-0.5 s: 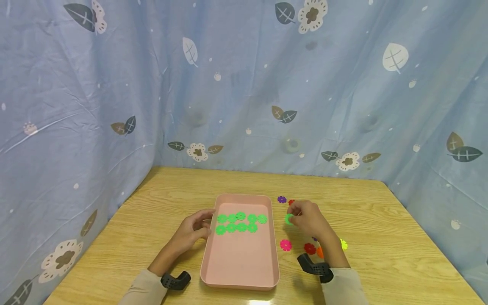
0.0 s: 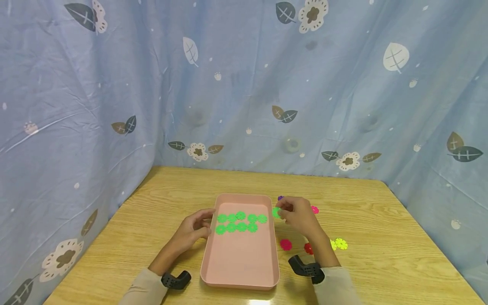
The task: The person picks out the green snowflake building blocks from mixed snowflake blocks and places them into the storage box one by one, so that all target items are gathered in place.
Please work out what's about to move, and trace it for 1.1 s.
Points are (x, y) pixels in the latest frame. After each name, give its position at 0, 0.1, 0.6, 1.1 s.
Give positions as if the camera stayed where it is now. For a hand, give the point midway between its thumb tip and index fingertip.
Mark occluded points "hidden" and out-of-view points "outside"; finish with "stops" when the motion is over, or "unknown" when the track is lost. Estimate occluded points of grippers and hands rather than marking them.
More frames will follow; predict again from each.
green snowflake block: (277, 213) (273, 213) (266, 220) (264, 226)
right hand: (279, 212) (276, 212) (267, 219) (265, 223)

